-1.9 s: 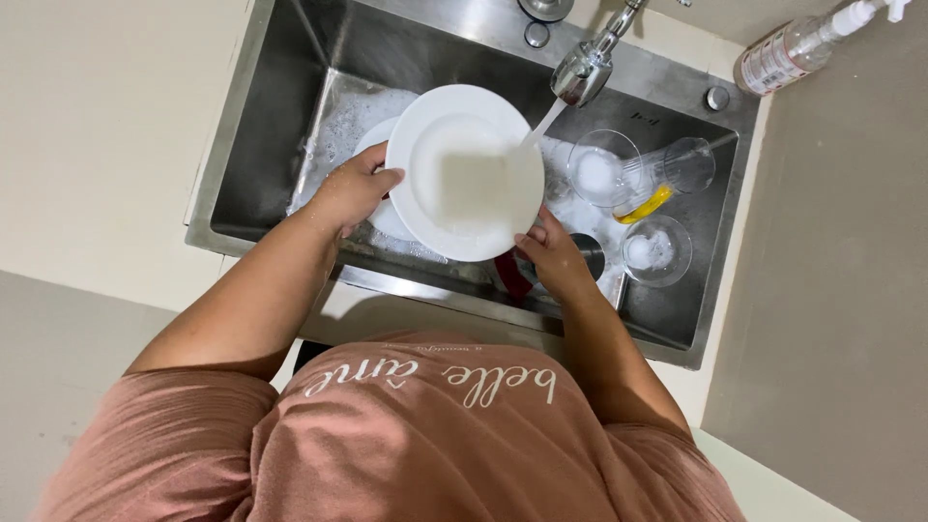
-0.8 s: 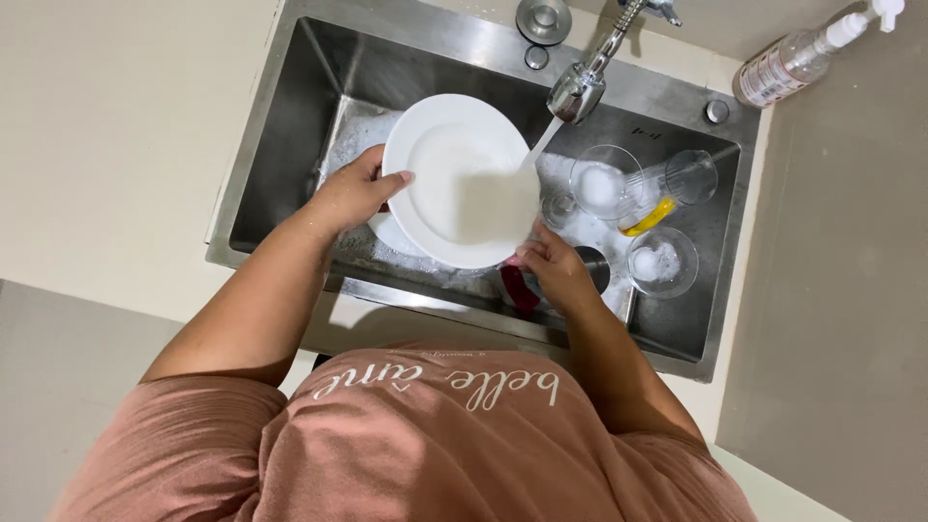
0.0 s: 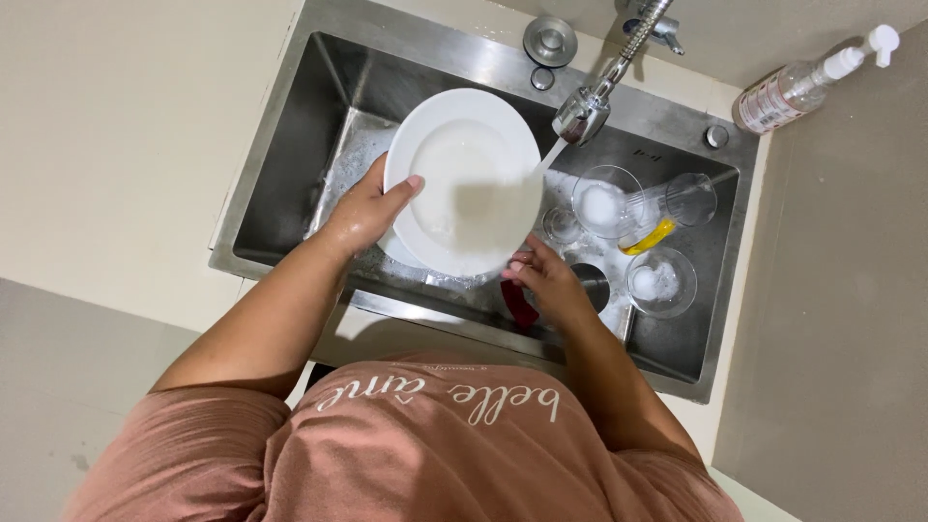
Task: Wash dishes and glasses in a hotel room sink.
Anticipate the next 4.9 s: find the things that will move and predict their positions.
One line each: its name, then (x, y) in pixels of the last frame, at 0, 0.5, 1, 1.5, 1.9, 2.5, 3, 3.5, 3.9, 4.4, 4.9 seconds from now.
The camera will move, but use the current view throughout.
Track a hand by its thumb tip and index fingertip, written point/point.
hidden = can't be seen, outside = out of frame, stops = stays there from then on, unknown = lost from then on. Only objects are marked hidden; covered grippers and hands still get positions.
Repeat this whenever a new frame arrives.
white rimmed deep plate: (463, 181) (459, 190) (466, 192) (459, 177) (455, 173) (470, 214) (512, 183) (482, 164) (474, 176) (475, 205) (450, 193)
left hand: (417, 181)/(407, 151) (388, 174)/(392, 168) (397, 186)/(399, 180) (386, 182)/(391, 171) (380, 189)/(375, 176) (400, 168)/(413, 160) (427, 213)/(431, 200) (398, 174)/(403, 163) (398, 182)/(404, 173) (406, 204)/(405, 203) (401, 196)/(400, 188)
right hand: (519, 265)/(525, 231) (536, 245)/(536, 223) (541, 240)/(541, 211) (524, 247)/(531, 214) (526, 246)/(531, 215) (551, 235)/(553, 220) (558, 230)/(581, 193) (548, 235)/(544, 211) (538, 236)/(533, 217) (529, 242)/(536, 219) (548, 206)/(590, 144)

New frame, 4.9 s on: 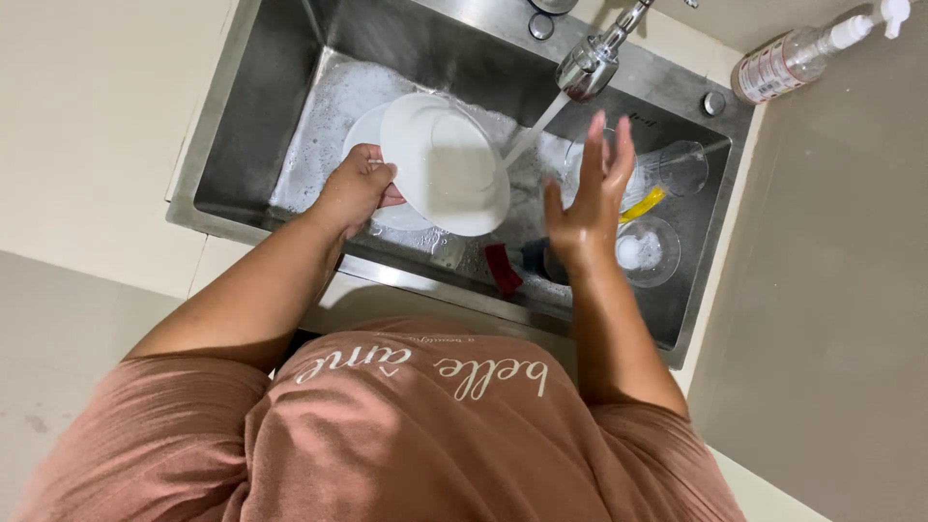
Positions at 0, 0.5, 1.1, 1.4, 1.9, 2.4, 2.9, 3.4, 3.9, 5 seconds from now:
white rimmed deep plate: (445, 164) (452, 166) (491, 185) (525, 186) (537, 180) (479, 167) (473, 165) (470, 142) (482, 180) (414, 129)
left hand: (393, 165)/(392, 157) (397, 167)/(397, 158) (410, 178)/(419, 168) (446, 173)/(454, 161) (490, 130)/(478, 123) (412, 121)/(420, 114) (399, 105)/(419, 114) (395, 93)/(409, 89) (425, 106)/(450, 106) (377, 155)/(354, 111)
right hand: (549, 181)/(599, 116) (555, 165)/(578, 90) (556, 226)/(580, 202) (575, 245)/(588, 223) (564, 262)/(563, 244) (511, 250)/(507, 229) (507, 245)/(505, 224) (522, 227)/(510, 214) (549, 225)/(545, 218) (521, 99)/(515, 110)

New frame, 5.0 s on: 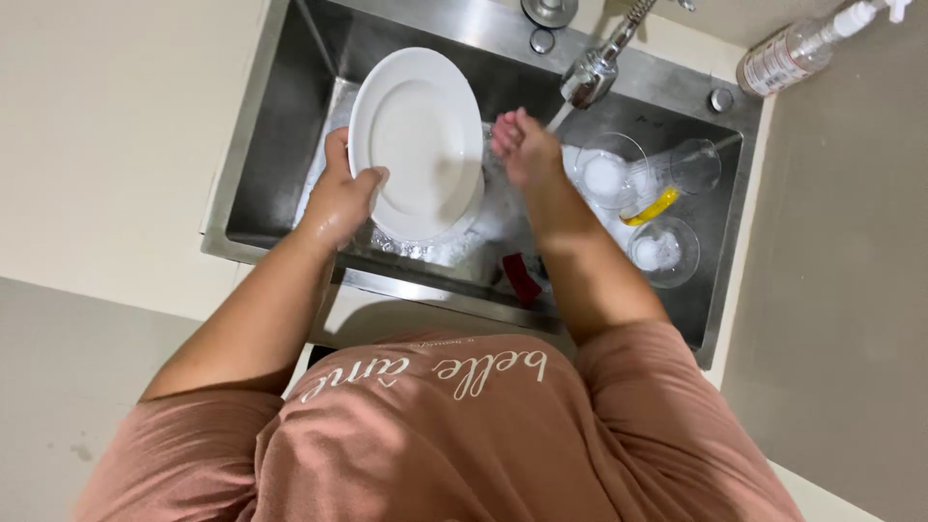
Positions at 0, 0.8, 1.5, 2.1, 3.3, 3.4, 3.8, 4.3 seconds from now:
white rimmed deep plate: (416, 145) (381, 125) (426, 116) (445, 85) (340, 128) (339, 126) (344, 122) (354, 114)
white rimmed plate: (442, 210) (417, 187) (427, 190) (437, 184) (390, 197) (393, 192) (465, 150) (472, 136)
left hand: (382, 173)/(357, 133) (335, 175)/(328, 122) (384, 161)/(370, 127) (397, 141)/(386, 97) (299, 179)/(276, 139) (299, 178)/(277, 137) (301, 173)/(278, 130) (307, 170)/(288, 126)
right hand: (519, 109)/(514, 119) (463, 173)/(473, 185) (477, 190)/(478, 189) (480, 183)/(491, 185) (444, 194)/(451, 196) (448, 184)/(454, 186) (523, 147)/(524, 138) (542, 161)/(544, 145)

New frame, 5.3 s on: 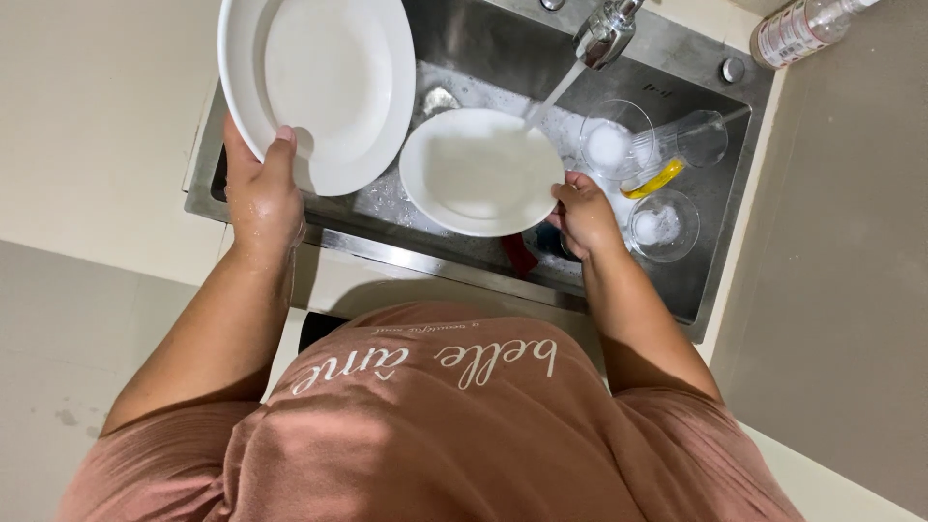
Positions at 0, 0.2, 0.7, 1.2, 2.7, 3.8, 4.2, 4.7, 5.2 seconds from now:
white rimmed deep plate: (318, 75) (323, 80) (308, 77) (292, 72) (328, 74) (319, 73) (310, 68) stops
white rimmed plate: (481, 171) (489, 166) (490, 121) (466, 151) (475, 133) (489, 113) (467, 114) (473, 158) (477, 141)
left hand: (286, 135)/(251, 91) (291, 138)/(255, 96) (280, 140)/(243, 100) (268, 139)/(226, 98) (280, 151)/(264, 99) (271, 154)/(256, 101) (261, 158)/(243, 93) (263, 152)/(246, 98) (262, 161)/(245, 99)
right hand: (555, 185)/(547, 177) (554, 183)/(555, 169) (547, 174)/(549, 159) (525, 183)/(527, 171) (532, 183)/(533, 172) (541, 168)/(547, 157) (527, 161)/(527, 149) (544, 162)/(535, 156) (549, 153)/(543, 142)

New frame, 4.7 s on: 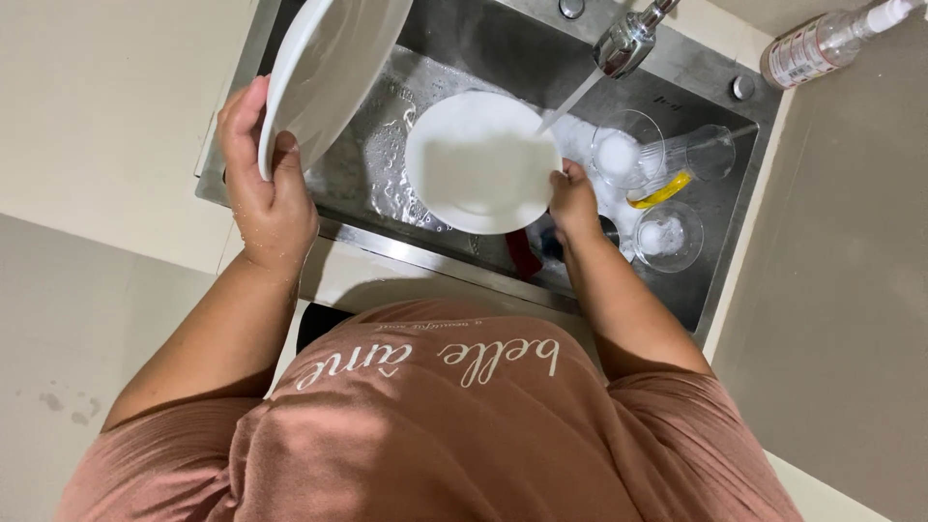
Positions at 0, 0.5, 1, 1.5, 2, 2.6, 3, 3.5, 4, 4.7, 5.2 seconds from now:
white rimmed deep plate: (335, 70) (333, 68) (343, 70) (365, 78) (362, 75) (349, 78) (355, 77) (357, 78) stops
white rimmed plate: (483, 162) (488, 146) (499, 117) (484, 150) (484, 138) (489, 119) (522, 128) (513, 154) (511, 165) (521, 123) (509, 137)
left hand: (281, 148)/(268, 93) (279, 156)/(268, 95) (287, 156)/(275, 101) (310, 146)/(300, 96) (306, 145)/(297, 93) (296, 148)/(285, 96) (300, 148)/(287, 95) (304, 146)/(291, 96) stops
right hand: (553, 170)/(544, 164) (559, 161)/(553, 150) (552, 164)/(552, 154) (552, 166)/(545, 159) (555, 137)/(547, 133) (525, 102)/(519, 95) (560, 123)/(554, 122) (560, 176)/(567, 149) (571, 194)/(570, 172) (572, 180)/(575, 154) (560, 179)/(563, 155)

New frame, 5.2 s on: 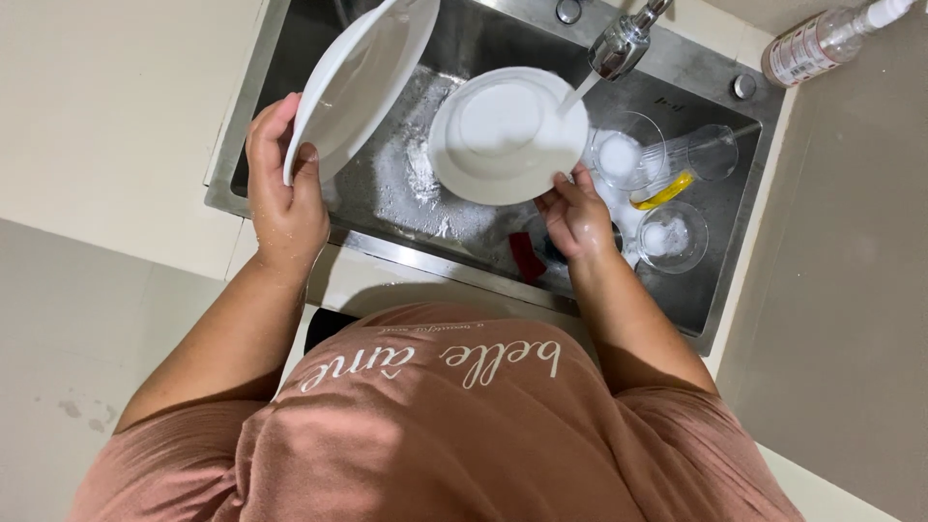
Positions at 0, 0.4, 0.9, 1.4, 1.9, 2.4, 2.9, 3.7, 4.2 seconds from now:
white rimmed plate: (508, 136) (498, 129) (510, 123) (534, 101) (527, 111) (513, 118) (524, 116) (517, 117) (494, 116)
right hand: (559, 177)/(562, 153) (556, 161)/(553, 142) (547, 188)/(543, 157) (544, 188)/(546, 158) (542, 194)/(541, 161) (537, 198)/(537, 163) (542, 196)/(538, 169) (543, 191)/(542, 165) (525, 186)/(533, 176)

